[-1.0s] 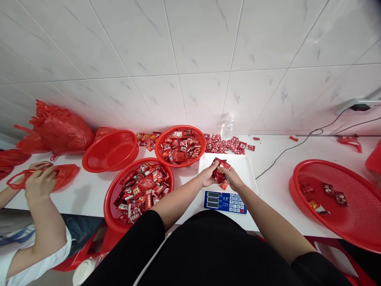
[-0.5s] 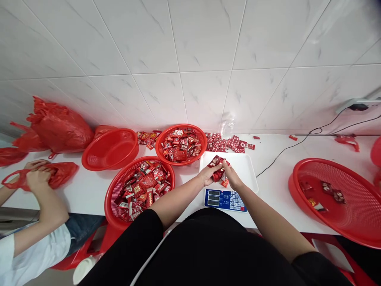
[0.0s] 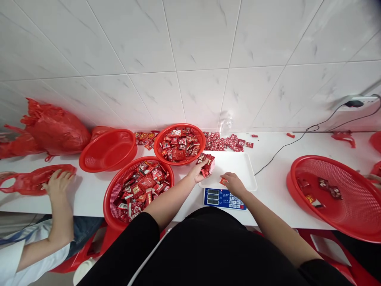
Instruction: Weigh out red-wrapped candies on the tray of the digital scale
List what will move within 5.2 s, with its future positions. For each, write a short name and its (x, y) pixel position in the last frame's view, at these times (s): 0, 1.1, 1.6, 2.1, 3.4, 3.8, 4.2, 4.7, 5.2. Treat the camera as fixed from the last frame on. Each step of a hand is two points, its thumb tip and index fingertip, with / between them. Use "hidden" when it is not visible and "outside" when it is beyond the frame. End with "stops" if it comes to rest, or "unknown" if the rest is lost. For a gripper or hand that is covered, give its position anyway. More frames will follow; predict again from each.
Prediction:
handful of red-wrapped candies: (206, 164) (121, 150) (112, 156) stops
left hand: (208, 159)/(210, 161) (112, 146)/(114, 145) (165, 143)/(164, 145) (183, 164)/(183, 153) (219, 176)/(216, 161) (217, 174)/(221, 162) (188, 157)/(188, 153) unknown
right hand: (225, 182)/(221, 177) (216, 179)/(217, 176) (215, 178)/(216, 176) (220, 176)/(219, 176) (232, 177)/(233, 167) (236, 171)/(233, 167) (237, 176)/(235, 172) (239, 179)/(236, 175) (242, 182)/(238, 178)

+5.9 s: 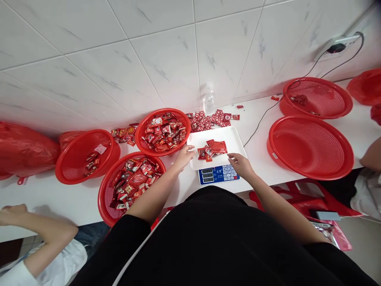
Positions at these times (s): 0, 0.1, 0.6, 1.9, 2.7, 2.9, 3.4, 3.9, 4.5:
handful of red-wrapped candies: (213, 149) (213, 149) (209, 151) (199, 155) (200, 155) (200, 153) (205, 148) stops
red and white wrapped candy: (190, 149) (190, 149) (192, 157) hidden (184, 160) (184, 153) (182, 155) (175, 170) (177, 171)
left hand: (196, 152)/(196, 148) (194, 152)/(194, 149) (196, 158)/(195, 157) (188, 160)/(187, 157) (193, 159)/(195, 158) (192, 152)/(194, 152) (188, 156)/(188, 154) (184, 170)/(184, 169) (186, 170)/(186, 170)
right hand: (230, 159)/(227, 156) (230, 159)/(226, 155) (223, 153)/(216, 143) (219, 158)/(213, 151) (208, 160)/(207, 151) (215, 152)/(216, 145) (225, 153)/(226, 147) (211, 164)/(213, 149) (201, 155)/(198, 149)

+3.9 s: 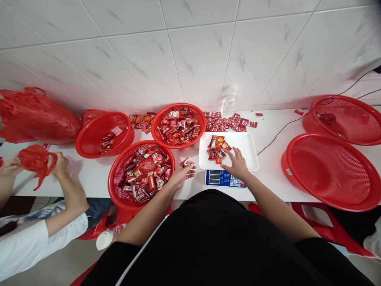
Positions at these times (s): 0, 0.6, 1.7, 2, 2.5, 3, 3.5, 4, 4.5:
handful of red-wrapped candies: (218, 149) (215, 147) (320, 174) (317, 172) stops
red and white wrapped candy: (185, 163) (187, 164) (198, 163) (198, 166) (187, 152) hidden hidden hidden hidden
small orange-red candy: (218, 160) (218, 160) (218, 160) (220, 153) (297, 155) hidden hidden hidden hidden
left hand: (194, 165)/(194, 164) (196, 166)/(195, 165) (207, 166)/(205, 165) (206, 169)/(205, 167) (195, 152)/(196, 155) unknown
right hand: (221, 165)/(225, 151) (211, 154)/(210, 147) (286, 152)/(298, 146) (220, 160)/(216, 155) (294, 157)/(301, 150) (250, 155)/(250, 150) (240, 152)/(239, 150) (240, 152)/(238, 150) (236, 159)/(233, 155)

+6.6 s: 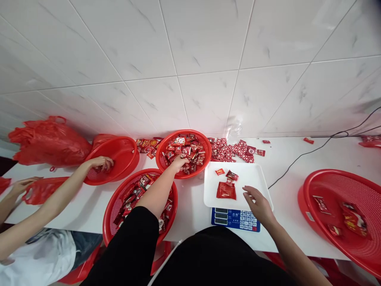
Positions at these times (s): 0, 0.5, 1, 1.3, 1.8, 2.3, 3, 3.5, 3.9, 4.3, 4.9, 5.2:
small bunch of red candies: hidden (217, 173) (220, 177) (220, 176) (217, 209) (212, 199) (215, 199) (220, 223) (211, 216) (204, 214) (209, 216) (209, 214)
left hand: (190, 162)/(189, 158) (223, 179)/(220, 169) (223, 180)/(224, 173) (224, 178)/(225, 174) (223, 207)/(219, 191) (220, 203)/(218, 201) (218, 204)/(217, 203) (231, 227)/(230, 219) (221, 218)/(219, 209) (212, 213)/(210, 205) (216, 217)/(214, 206) (215, 217)/(215, 205)
right hand: (245, 194)/(242, 189) (251, 201)/(247, 196) (258, 207)/(253, 200) (258, 208)/(253, 201) (254, 210)/(249, 203) (247, 211)/(243, 208) (250, 212)/(245, 208) (230, 219)/(224, 212) (230, 189)/(229, 179) (219, 178)/(221, 168) (240, 195)/(239, 183) (226, 203)/(224, 189)

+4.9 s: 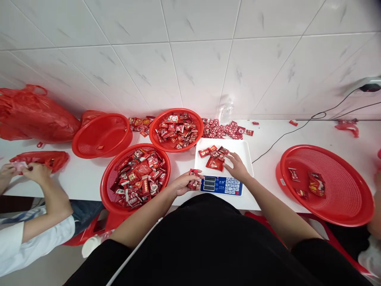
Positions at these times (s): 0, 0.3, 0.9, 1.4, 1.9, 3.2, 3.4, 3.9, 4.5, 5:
small bunch of red candies: (195, 180) (195, 178) (191, 180) (197, 176) (187, 179) (214, 179) (211, 181) (203, 188) (197, 177) (188, 178)
left hand: (201, 179)/(201, 172) (200, 180)/(201, 172) (197, 180)/(197, 173) (202, 174)/(202, 169) (195, 178)/(193, 178) (221, 176)/(216, 174) (218, 176)/(213, 175) (210, 182)/(206, 181) (204, 174)/(201, 171) (194, 175)/(193, 173)
right hand: (224, 164)/(224, 156) (211, 171)/(211, 160) (213, 169)/(211, 162) (230, 183)/(227, 179) (219, 192)/(217, 188) unknown

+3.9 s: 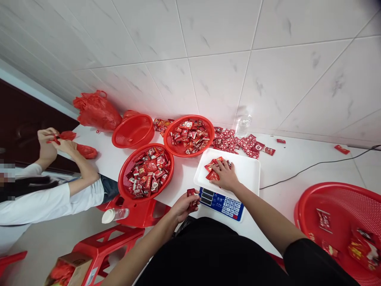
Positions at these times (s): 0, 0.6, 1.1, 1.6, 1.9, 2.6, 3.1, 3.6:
handful of red-wrapped candies: (215, 168) (213, 168) (213, 171) (212, 172) (214, 176) (182, 153) (131, 131) (131, 131)
small bunch of red candies: (193, 199) (189, 186) (181, 185) (178, 185) (178, 185) (154, 186) (146, 178) (199, 179)
left hand: (200, 196)/(198, 193) (196, 186)/(196, 182) (188, 184)/(189, 181) (186, 184)/(186, 181) (186, 185)/(187, 181) (161, 184)/(164, 181) (152, 176)/(155, 174) (200, 194)/(209, 176)
right hand: (210, 181)/(211, 166) (211, 175)/(211, 172) (213, 162)/(216, 158) (202, 165)/(210, 156) (208, 165)/(211, 158) (172, 146)/(179, 145) (131, 111)/(137, 118) (202, 170)/(203, 166)

